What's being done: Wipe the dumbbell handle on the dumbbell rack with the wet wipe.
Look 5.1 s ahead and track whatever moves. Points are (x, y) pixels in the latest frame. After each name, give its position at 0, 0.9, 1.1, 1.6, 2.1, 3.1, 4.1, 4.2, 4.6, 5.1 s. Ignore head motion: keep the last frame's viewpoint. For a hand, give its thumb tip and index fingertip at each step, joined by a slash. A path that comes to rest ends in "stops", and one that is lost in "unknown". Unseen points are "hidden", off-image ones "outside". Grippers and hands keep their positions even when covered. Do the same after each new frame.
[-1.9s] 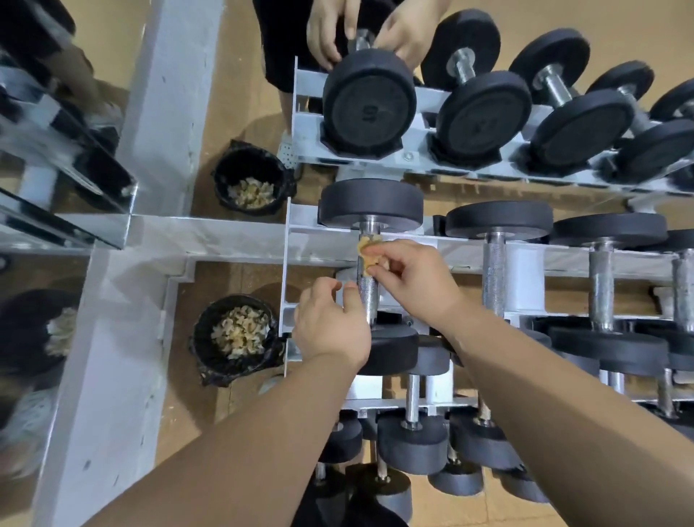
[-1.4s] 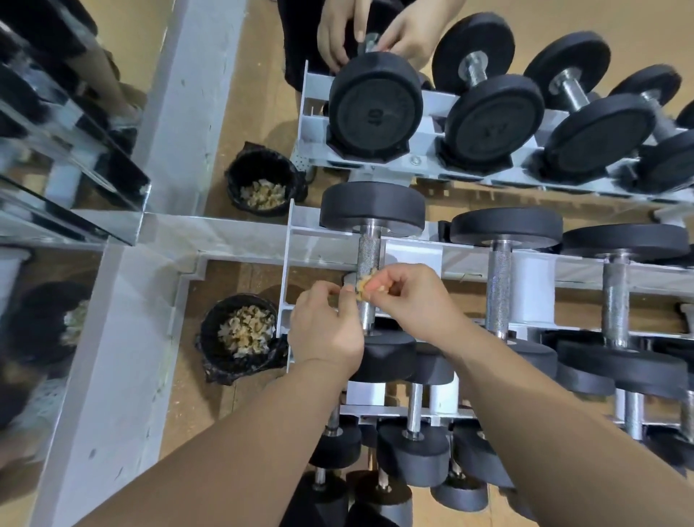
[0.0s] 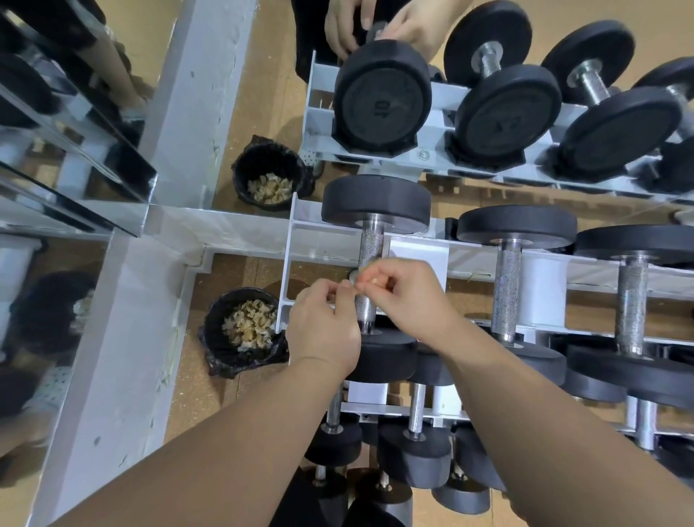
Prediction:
stained yellowish wet wipe: (357, 285) (360, 272) (361, 262) (355, 272) (354, 296) (363, 301) (365, 303) stops
left hand: (340, 281)/(346, 300) (337, 284)/(344, 301) (333, 281)/(342, 300) (323, 279)/(336, 295) (329, 294)/(337, 293) (354, 338)/(330, 314) (340, 278)/(356, 304) (345, 277)/(346, 297) (340, 272)/(348, 288) (344, 273)/(345, 290)
right hand: (360, 284)/(358, 284) (364, 268)/(363, 267) (364, 260)/(361, 257) (364, 274)/(365, 286) (359, 299)/(350, 300) (370, 299)/(359, 300) (370, 301)/(366, 298) (369, 293)/(364, 292) (376, 292)/(372, 293) (377, 296)/(373, 299)

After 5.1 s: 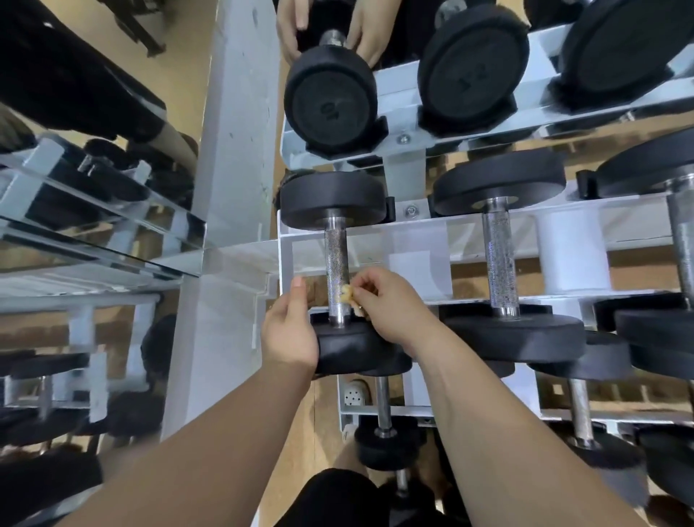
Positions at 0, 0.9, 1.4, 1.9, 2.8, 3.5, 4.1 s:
stained yellowish wet wipe: (347, 294) (345, 279) (347, 288) (346, 289) (324, 269) (323, 256) (326, 300)
left hand: (295, 272)/(318, 288) (299, 276)/(320, 293) (299, 276)/(318, 290) (299, 274)/(322, 297) (296, 279)/(320, 299) (305, 289)/(326, 301) (309, 315)/(315, 315)
right hand: (356, 289)/(351, 293) (341, 280)/(350, 286) (345, 290)/(355, 295) (346, 278)/(347, 287) (329, 260)/(328, 265) (326, 260)/(327, 259) (334, 297)/(336, 305)

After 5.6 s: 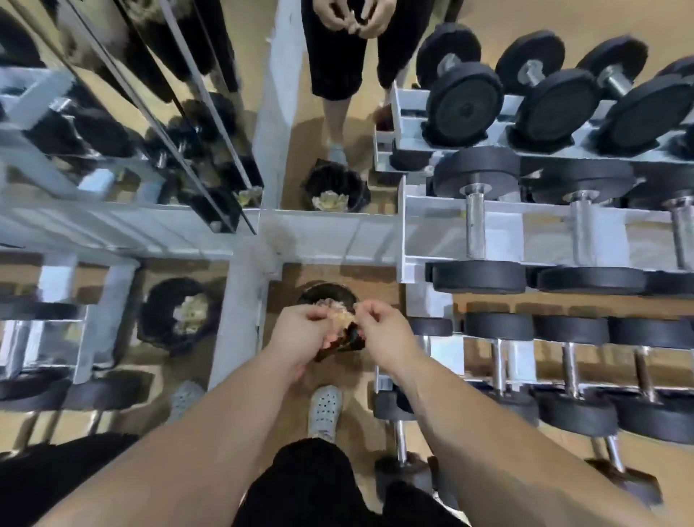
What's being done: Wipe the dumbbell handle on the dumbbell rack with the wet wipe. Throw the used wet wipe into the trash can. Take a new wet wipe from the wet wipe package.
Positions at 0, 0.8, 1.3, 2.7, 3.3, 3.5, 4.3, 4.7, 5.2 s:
left hand: (336, 329)/(338, 321) (413, 320)/(404, 322) outside outside outside outside outside outside outside
right hand: (357, 307)/(349, 311) (495, 355)/(492, 349) outside outside outside outside outside outside outside

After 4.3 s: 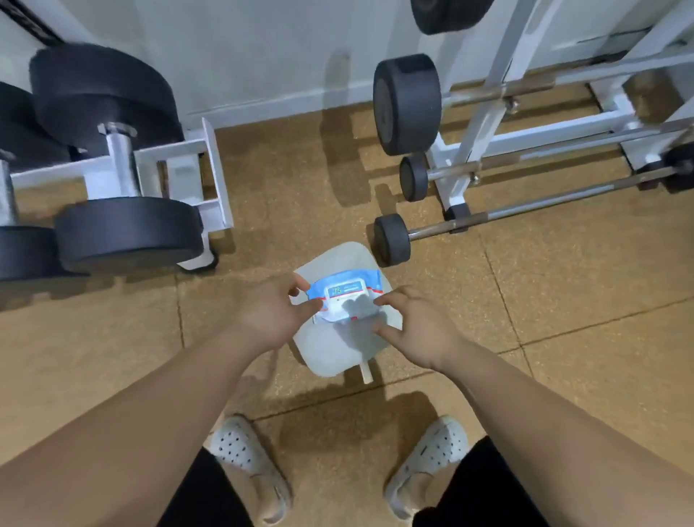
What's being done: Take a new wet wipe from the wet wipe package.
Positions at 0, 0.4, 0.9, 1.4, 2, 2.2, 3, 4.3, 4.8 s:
clean white wet wipe: hidden hidden hidden hidden hidden hidden hidden (363, 275) (380, 298)
left hand: (321, 298)/(312, 288) (333, 313)/(324, 295) (329, 312)/(329, 282) (330, 312)/(326, 270) (330, 313)/(330, 274) (330, 316)/(332, 299) (327, 316)/(329, 293) (330, 313)/(333, 290) (324, 303)/(332, 293)
right hand: (374, 325)/(377, 301) (349, 311)/(348, 293) (352, 275)/(353, 276) (348, 301)/(350, 291) (340, 300)/(332, 303) (357, 294)/(341, 294) (345, 293)/(347, 295) (388, 245)/(384, 251) (371, 273)/(372, 279)

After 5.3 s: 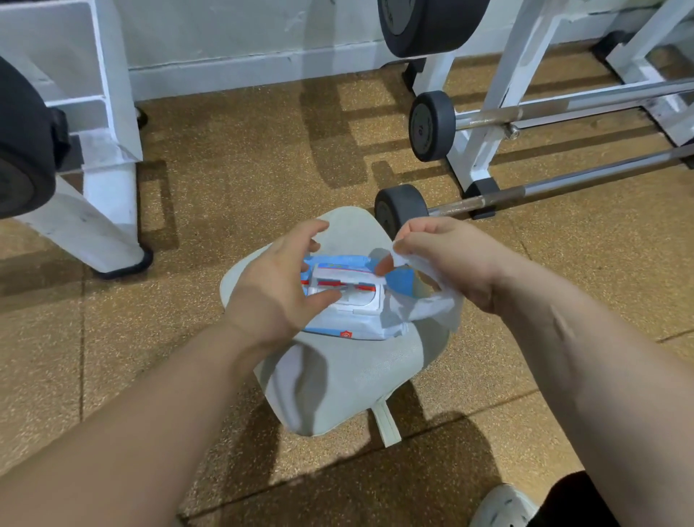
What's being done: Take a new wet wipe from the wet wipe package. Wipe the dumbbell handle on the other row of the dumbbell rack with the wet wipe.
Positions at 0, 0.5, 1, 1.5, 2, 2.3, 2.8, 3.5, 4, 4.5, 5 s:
blue and white wet wipe package: (349, 297) (350, 298) (248, 236) stops
clean white wet wipe: (432, 291) (404, 292) (305, 225) hidden hidden outside outside outside outside outside outside
left hand: (339, 292)/(328, 234) (350, 306)/(339, 320) (311, 247)/(314, 217) unknown
right hand: (398, 249)/(394, 256) (385, 238)/(392, 253) (328, 167)/(344, 152) unknown

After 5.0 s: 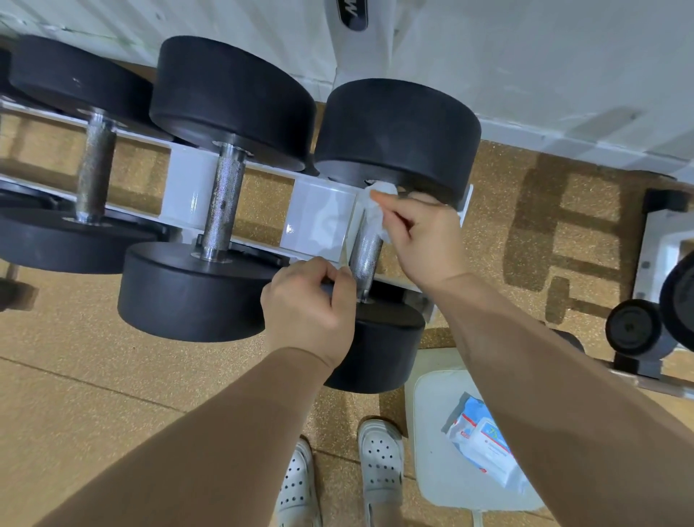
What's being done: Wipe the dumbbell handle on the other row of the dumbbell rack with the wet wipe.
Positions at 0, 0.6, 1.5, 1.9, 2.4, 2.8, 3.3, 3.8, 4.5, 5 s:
clean white wet wipe: (377, 209) (355, 266) (366, 282) (369, 252) (367, 268) (375, 245) (368, 264) (367, 238) (366, 212) (355, 221)
left hand: (339, 267)/(339, 295) (339, 268)/(337, 293) (340, 259)/(337, 291) (346, 262)/(341, 282) (347, 261)/(339, 284) (340, 249)/(346, 287) (350, 260)/(338, 283) (346, 259)/(340, 284) (333, 313)/(338, 287) (332, 334)/(330, 275)
right hand: (386, 208)/(374, 192) (359, 270)/(347, 258) (369, 273)/(357, 264) (377, 249)/(371, 240) (370, 269)/(370, 268) (377, 247)/(384, 247) (371, 263)/(379, 265) (379, 238)/(369, 229) (367, 212)/(358, 201) (351, 218)/(352, 211)

